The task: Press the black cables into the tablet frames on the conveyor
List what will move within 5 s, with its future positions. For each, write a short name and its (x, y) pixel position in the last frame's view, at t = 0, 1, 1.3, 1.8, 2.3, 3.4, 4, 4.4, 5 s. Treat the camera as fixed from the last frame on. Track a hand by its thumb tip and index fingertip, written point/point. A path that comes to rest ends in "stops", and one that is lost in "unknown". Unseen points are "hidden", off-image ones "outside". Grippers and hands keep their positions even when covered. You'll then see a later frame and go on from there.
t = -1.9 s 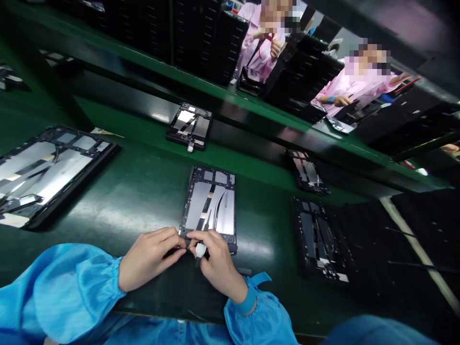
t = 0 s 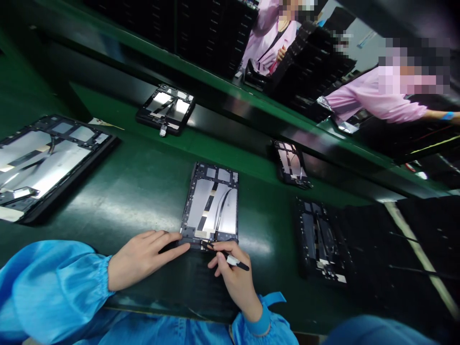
black tweezers with white band: (230, 259) (218, 261) (220, 265) (208, 273) (220, 220) (215, 220) (229, 231) stops
left hand: (164, 247)/(187, 244) (165, 253)/(183, 249) (166, 286)/(180, 284) (168, 294)/(184, 299) (173, 253)/(183, 252) (173, 249)/(182, 247) (167, 244)/(188, 245) (168, 246)/(189, 246) (173, 247)/(196, 243)
right hand: (215, 252)/(210, 251) (202, 257)/(198, 253) (199, 268)/(201, 270) (189, 279)/(193, 283) (198, 224)/(207, 227) (193, 224)/(201, 229) (212, 231)/(215, 237) stops

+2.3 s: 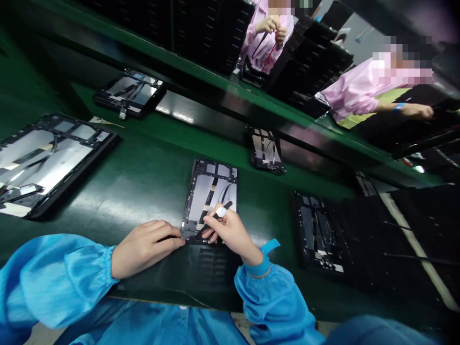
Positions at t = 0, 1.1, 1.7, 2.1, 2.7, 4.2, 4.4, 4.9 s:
open tablet frame with black cables: (211, 200) (211, 198) (211, 197) (212, 198) (213, 197) (155, 81) stops
open tablet frame with black cables: (265, 149) (265, 149) (265, 149) (265, 149) (265, 149) (265, 149) (229, 108) (222, 186)
black tweezers with white band: (220, 213) (215, 214) (229, 224) (229, 223) (228, 224) (236, 171) (232, 154) (242, 217)
left hand: (176, 245)/(185, 244) (176, 242)/(185, 240) (169, 237)/(190, 238) (170, 239)/(191, 239) (175, 240)/(198, 236) (178, 125)/(171, 119) (202, 135)/(196, 130) (189, 220)/(194, 188)
right hand: (200, 217)/(208, 220) (194, 218)/(202, 222) (213, 224)/(216, 229) (212, 224)/(216, 230) (213, 224)/(215, 230) (231, 163)/(234, 157) (231, 151)/(234, 145) (227, 226)/(236, 200)

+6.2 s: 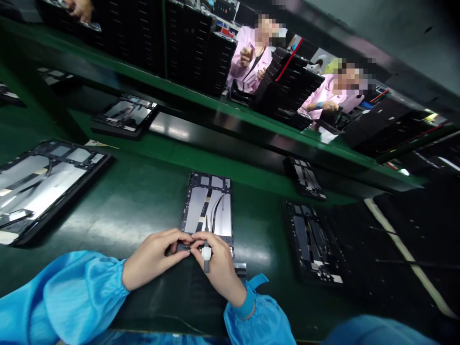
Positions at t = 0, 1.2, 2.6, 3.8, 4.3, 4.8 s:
black tweezers with white band: (206, 254) (203, 255) (223, 262) (215, 266) (234, 257) (208, 267)
left hand: (187, 246)/(192, 244) (169, 254)/(184, 248) (169, 253)/(188, 248) (167, 254)/(185, 250) (162, 290)/(182, 292) (171, 297)/(183, 290)
right hand: (194, 247)/(189, 239) (197, 249)/(191, 238) (209, 254)/(203, 244) (199, 260)/(193, 259) (212, 254)/(212, 259) (192, 270)/(195, 275)

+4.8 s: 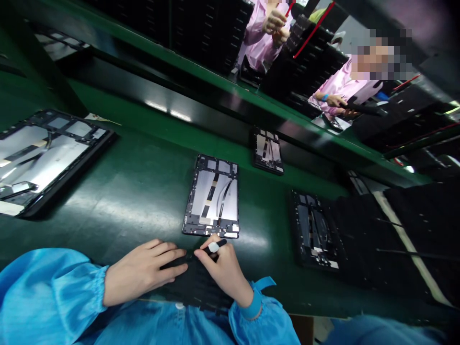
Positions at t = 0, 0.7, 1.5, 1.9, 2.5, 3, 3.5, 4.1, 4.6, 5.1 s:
open tablet frame with black cables: (213, 196) (212, 193) (213, 193) (213, 191) (215, 191) (217, 191) (219, 190) (223, 188) (227, 191) (262, 169)
black tweezers with white band: (213, 247) (220, 206) (217, 206) (217, 207) (230, 218) (232, 219) (234, 217) (231, 222) (251, 215) (282, 234)
left hand: (178, 272)/(189, 266) (181, 239)/(187, 237) (180, 236)/(187, 234) (176, 236)/(189, 233) (173, 233)/(191, 231) (172, 235)/(194, 231) (173, 234)/(194, 230) (178, 235)/(197, 230) (182, 233)/(193, 228) (229, 203)/(235, 198)
right hand: (198, 249)/(200, 254) (201, 210)/(210, 212) (197, 211)/(206, 215) (197, 212)/(206, 215) (214, 219)/(217, 223) (215, 218)/(218, 223) (217, 216)/(219, 222) (216, 220)/(218, 226) (241, 209)/(239, 216) (274, 224)/(268, 222)

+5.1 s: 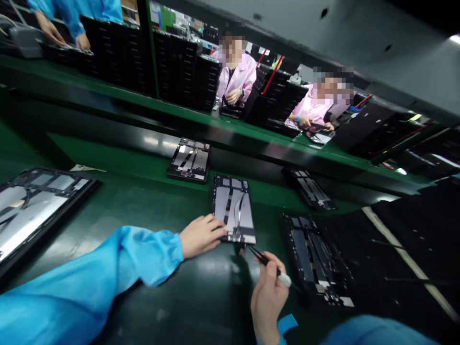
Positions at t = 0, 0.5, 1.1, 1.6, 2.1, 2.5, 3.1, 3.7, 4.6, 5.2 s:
open tablet frame with black cables: (233, 209) (219, 167) stops
open tablet frame with black cables: (190, 160) (184, 158) (167, 236) (194, 250) (196, 249) (196, 246) (195, 243) stops
black tweezers with white band: (277, 273) (248, 264) (244, 261) (237, 280) (201, 292) (198, 290) (196, 292) (191, 297) (193, 294) (187, 295)
left hand: (218, 239)/(225, 233) (177, 155)/(172, 151) (153, 208)/(153, 208) (157, 294)/(169, 254) (175, 274)/(177, 276) (173, 282)/(177, 288) (173, 284)/(174, 289) (168, 297)/(173, 290) (173, 284)/(172, 291) (149, 294)/(174, 287)
right hand: (267, 261)/(261, 259) (236, 252)/(230, 244) (236, 248)/(234, 236) (221, 294)/(229, 254) (190, 286)/(186, 258) (185, 284)/(180, 268) (183, 287)/(179, 272) (187, 286)/(175, 274) (186, 288)/(178, 273) (193, 291)/(175, 270)

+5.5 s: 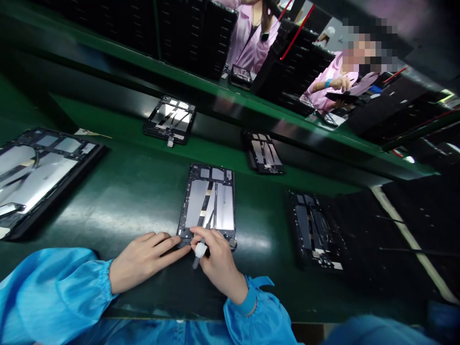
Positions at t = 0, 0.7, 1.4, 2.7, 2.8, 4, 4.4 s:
black tweezers with white band: (200, 251) (224, 260) (216, 264) (225, 224) (214, 217) (208, 216) (208, 216)
left hand: (165, 250)/(189, 246) (170, 251)/(190, 245) (171, 251)/(187, 247) (171, 262)/(186, 259) (171, 253)/(184, 250) stops
right hand: (199, 245)/(188, 232) (210, 252)/(205, 252) (201, 258)/(194, 256) (205, 228)/(212, 233) (193, 224)/(203, 226) (186, 223)/(196, 227) (186, 223)/(196, 228)

